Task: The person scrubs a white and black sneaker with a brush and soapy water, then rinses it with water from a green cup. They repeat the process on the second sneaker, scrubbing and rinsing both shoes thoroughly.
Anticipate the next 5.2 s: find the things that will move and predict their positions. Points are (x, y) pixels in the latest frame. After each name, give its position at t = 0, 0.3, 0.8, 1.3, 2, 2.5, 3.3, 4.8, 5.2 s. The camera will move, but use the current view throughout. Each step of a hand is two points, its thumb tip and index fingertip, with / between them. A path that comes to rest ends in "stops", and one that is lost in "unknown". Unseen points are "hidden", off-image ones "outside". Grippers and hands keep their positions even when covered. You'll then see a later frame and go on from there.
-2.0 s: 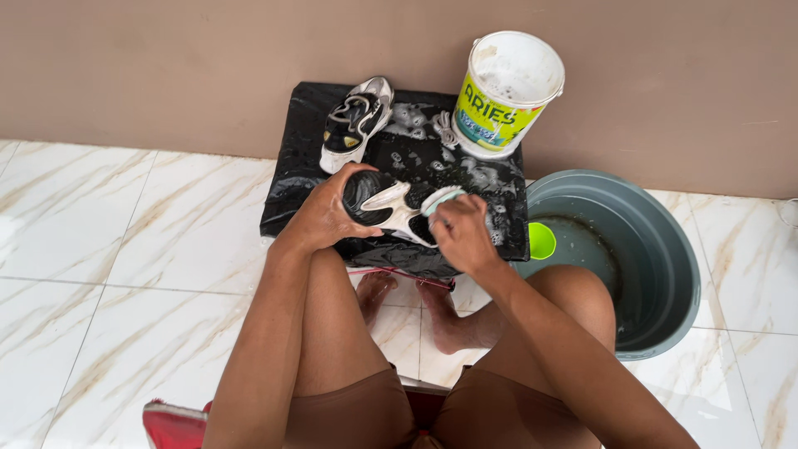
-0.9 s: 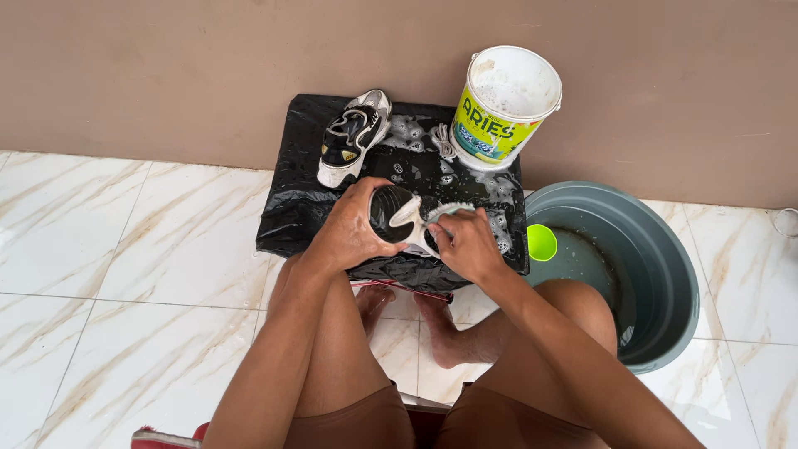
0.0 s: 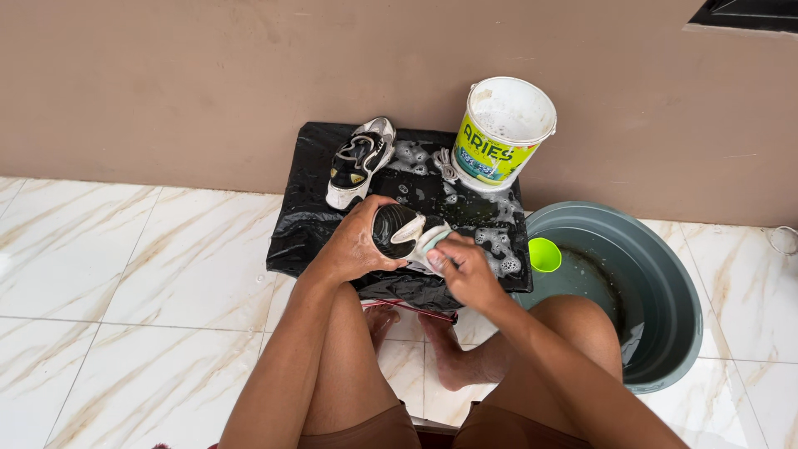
white and black sneaker: (407, 236) (403, 235) (409, 240) (427, 250) (409, 242) (415, 242) (414, 254) (432, 223) (431, 233)
mint green scrub brush: (433, 241) (446, 234) (443, 243) (457, 223) (431, 241) (448, 237) (426, 228) (432, 250) (460, 212)
left hand: (408, 264)/(399, 202) (397, 266)/(395, 202) (403, 269)/(406, 207) (413, 276)/(421, 214) (410, 273)/(413, 209) (422, 274)/(421, 207) (430, 273)/(431, 218) (432, 258)/(430, 207) (441, 255)/(430, 205)
right hand: (433, 253)/(433, 270) (433, 247)/(445, 265) (438, 244)/(446, 271) (458, 209)/(460, 237) (426, 241)/(431, 239) (434, 240)/(439, 216) (407, 228)/(423, 211) (412, 249)/(425, 227) (445, 209)/(460, 202)

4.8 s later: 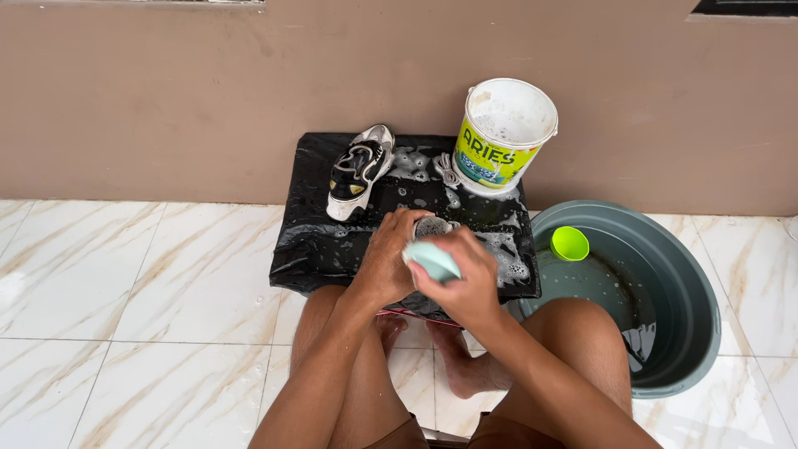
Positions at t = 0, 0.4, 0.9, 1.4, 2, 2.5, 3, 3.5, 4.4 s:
white and black sneaker: (431, 232) (431, 242) (437, 247) (436, 247) (431, 244) (428, 240) (434, 227) (434, 238) (419, 251)
mint green scrub brush: (431, 261) (459, 219) (463, 216) (466, 224) (464, 228) (456, 262) (431, 261) (463, 211) (433, 223)
right hand: (411, 261)/(423, 238) (444, 217)/(458, 209) (446, 215)/(459, 207) (457, 223)/(468, 217) (449, 225)/(464, 226) (437, 267)/(454, 255) (411, 260)/(422, 246) (447, 202)/(458, 213) (416, 221)/(429, 216)

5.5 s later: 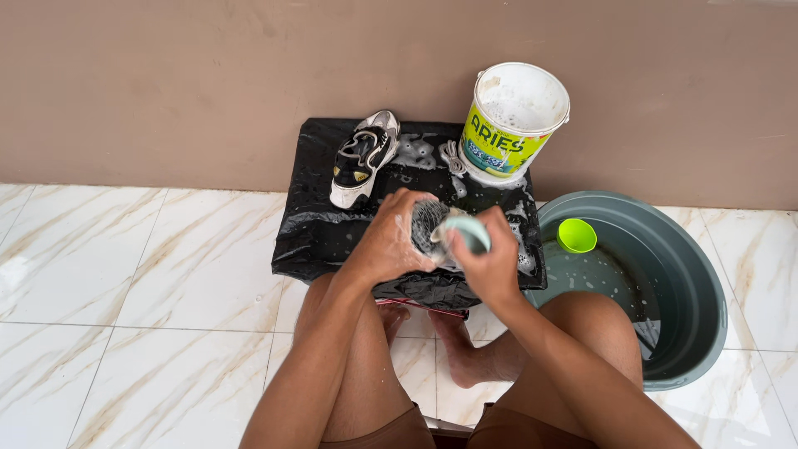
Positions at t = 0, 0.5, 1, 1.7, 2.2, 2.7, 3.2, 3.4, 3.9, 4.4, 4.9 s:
white and black sneaker: (430, 228) (432, 218) (432, 239) (441, 236) (439, 232) (432, 219) (439, 234) (433, 213) (442, 231) (442, 230) (431, 244)
mint green scrub brush: (464, 233) (441, 249) (449, 208) (464, 199) (473, 229) (441, 253) (455, 196) (438, 240) (468, 200) (460, 268) (439, 210)
right hand: (456, 231)/(465, 227) (419, 253)/(431, 229) (436, 203)/(448, 203) (449, 195)/(461, 199) (462, 220)/(472, 223) (421, 259)/(432, 243) (436, 192)/(459, 195) (416, 241)/(432, 227) (452, 194)/(467, 198) (439, 274)/(452, 255) (418, 212)/(436, 207)

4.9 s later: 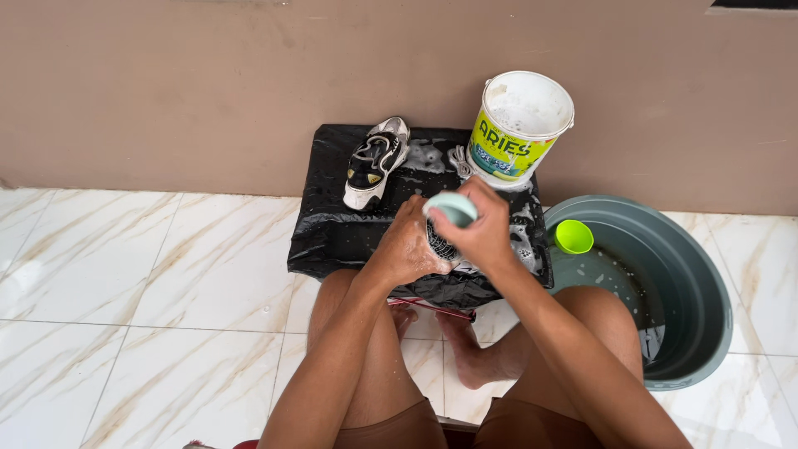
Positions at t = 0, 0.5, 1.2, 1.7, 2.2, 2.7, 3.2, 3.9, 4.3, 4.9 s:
white and black sneaker: (443, 243) (456, 240) (444, 226) (448, 231) (444, 233) (436, 217) (448, 232) (445, 233) (449, 238) (443, 230)
mint green scrub brush: (450, 210) (485, 216) (465, 260) (469, 195) (474, 221) (446, 233) (467, 201) (464, 199) (476, 239) (461, 248)
left hand: (458, 264)/(445, 209) (457, 269)/(454, 209) (450, 269)/(440, 202) (457, 261)/(444, 205) (455, 257)/(445, 200) (464, 251)/(444, 210) (459, 259)/(446, 205) (457, 261)/(443, 206) (457, 266)/(455, 206) (441, 266)/(445, 204)
right hand: (431, 211)/(448, 207) (469, 211)/(487, 219) (447, 268)/(455, 251) (454, 185)/(466, 198) (461, 215)/(478, 223) (427, 231)/(446, 232) (453, 195)/(470, 206) (441, 199)/(461, 205) (473, 230)/(478, 232) (444, 243)/(451, 245)

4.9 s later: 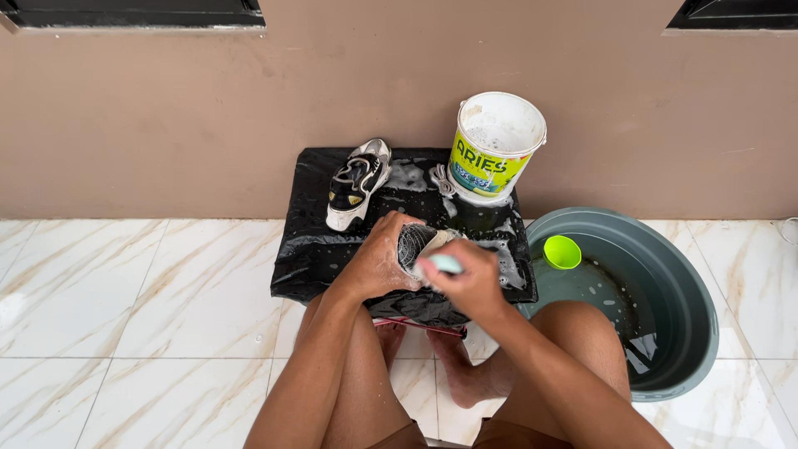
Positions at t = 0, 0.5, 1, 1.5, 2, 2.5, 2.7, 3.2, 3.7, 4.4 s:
white and black sneaker: (423, 247) (423, 255) (426, 252) (427, 252) (422, 241) (455, 221) (465, 229) (429, 244) (426, 242) (427, 227)
mint green scrub brush: (440, 264) (443, 242) (485, 257) (474, 256) (473, 256) (490, 246) (502, 242) (474, 220) (477, 234) (459, 236)
left hand: (422, 282)/(424, 221) (437, 284)/(429, 222) (410, 274)/(387, 194) (405, 287)/(401, 200) (449, 280)/(440, 223) (485, 252)/(424, 171) (486, 259)/(433, 175) (444, 209)/(444, 172) (418, 183)/(437, 179) (415, 177)/(436, 171)
right hand: (423, 260)/(430, 262) (436, 225)/(438, 232) (490, 226)/(492, 234) (471, 241)/(470, 238) (477, 241)/(475, 228) (492, 223)/(489, 209) (505, 224)/(502, 213) (466, 217)/(474, 193) (463, 231)/(481, 215) (447, 227)/(477, 212)

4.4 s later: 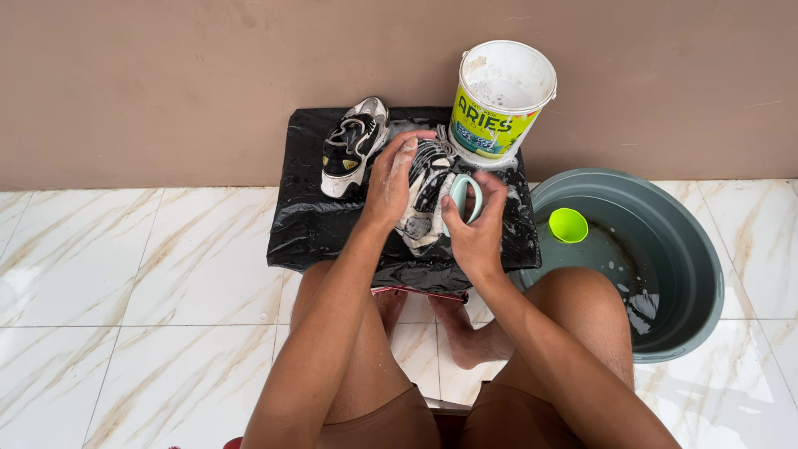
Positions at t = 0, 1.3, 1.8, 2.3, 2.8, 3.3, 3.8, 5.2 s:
white and black sneaker: (425, 193) (438, 190) (430, 193) (436, 201) (444, 205) (442, 207) (445, 208) (432, 189)
mint green scrub brush: (460, 202) (468, 208) (455, 209) (459, 200) (478, 185) (476, 186) (480, 193) (443, 229)
left hand: (412, 139)/(435, 131) (408, 157)/(425, 148) (398, 153)/(414, 147) (407, 158)/(421, 152) (419, 158)/(433, 155) (411, 164)/(427, 156) (413, 160)/(430, 153) (386, 157)/(399, 148)
right hand: (447, 193)/(479, 176) (452, 207)/(473, 189) (461, 199)/(466, 180) (476, 205)/(468, 195) (473, 167)/(481, 188) (474, 169)/(469, 192) (476, 173)/(484, 197) (428, 213)/(441, 235)

